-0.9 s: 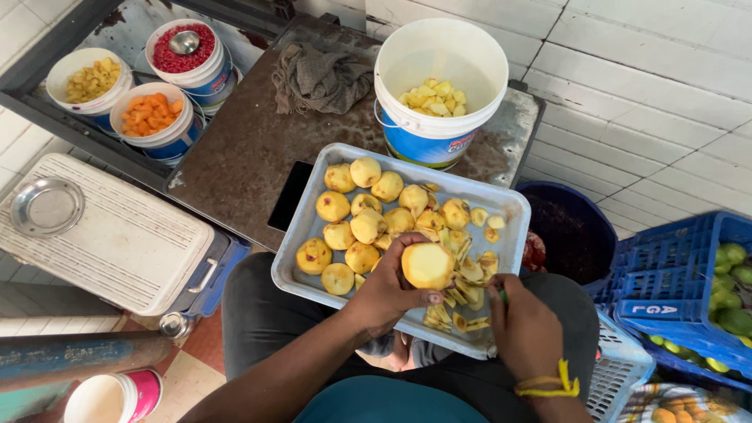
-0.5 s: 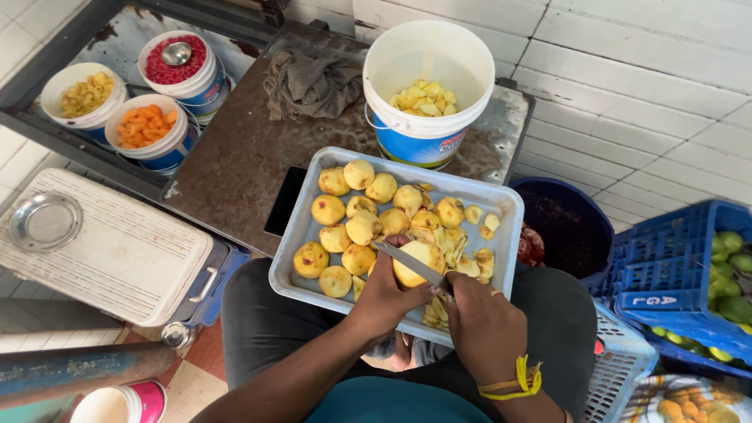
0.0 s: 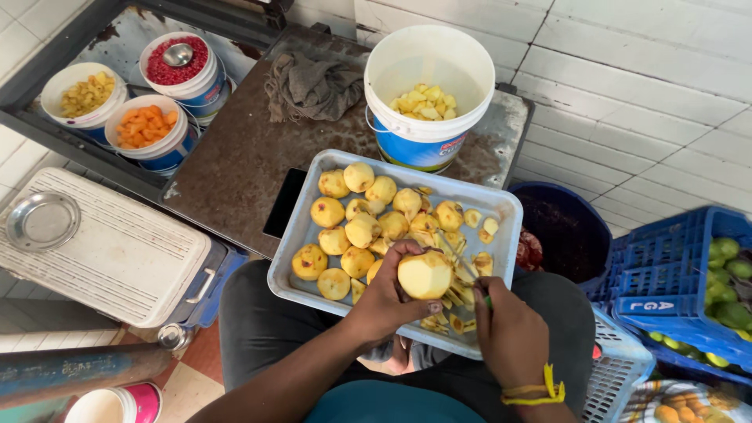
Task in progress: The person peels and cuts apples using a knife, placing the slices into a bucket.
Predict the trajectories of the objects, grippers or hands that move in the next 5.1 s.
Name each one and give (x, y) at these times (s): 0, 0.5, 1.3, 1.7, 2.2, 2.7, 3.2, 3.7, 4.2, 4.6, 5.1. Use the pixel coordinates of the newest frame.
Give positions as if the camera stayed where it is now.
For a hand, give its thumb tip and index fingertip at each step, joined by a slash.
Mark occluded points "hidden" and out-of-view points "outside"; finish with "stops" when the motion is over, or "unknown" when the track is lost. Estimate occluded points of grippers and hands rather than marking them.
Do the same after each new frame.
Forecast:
peeled yellow apple: (424, 274) (426, 284) (420, 277) (423, 286) (424, 280) (417, 264) (420, 271) (417, 288) (422, 278) (413, 271) (406, 256)
green-handled knife: (466, 270) (473, 271) (482, 275) (491, 244) (525, 240) (427, 277) (482, 275) (482, 271) (426, 277) (518, 275) (435, 271)
left hand: (437, 308)/(424, 257) (437, 307)/(419, 258) (426, 312)/(417, 253) (429, 318)/(424, 254) (428, 307)/(426, 255) (416, 283)/(415, 241) (423, 301)/(420, 253) (427, 316)/(428, 264) (415, 307)/(433, 259) (404, 304)/(427, 252) (400, 257)/(408, 234)
right hand: (475, 292)/(482, 285) (479, 278)/(484, 272) (473, 282)/(483, 279) (467, 260)/(485, 255) (499, 267)/(508, 259) (451, 304)/(455, 293) (477, 290)/(482, 282) (488, 285)/(492, 278) (460, 304)/(461, 288) (500, 286)/(502, 278) (443, 309)/(444, 299)

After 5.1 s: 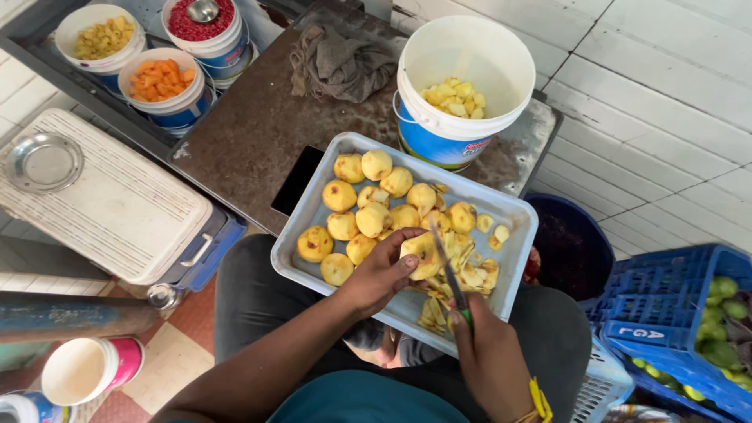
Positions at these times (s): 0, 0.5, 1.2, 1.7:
green-handled knife: (451, 275) (426, 271) stops
left hand: (417, 255)/(425, 234) (412, 243)/(427, 231) (429, 243)/(431, 240) (435, 284)/(440, 249)
right hand: (455, 314)/(457, 304) (432, 314)/(442, 303) (422, 302)/(431, 298) (424, 307)/(430, 288)

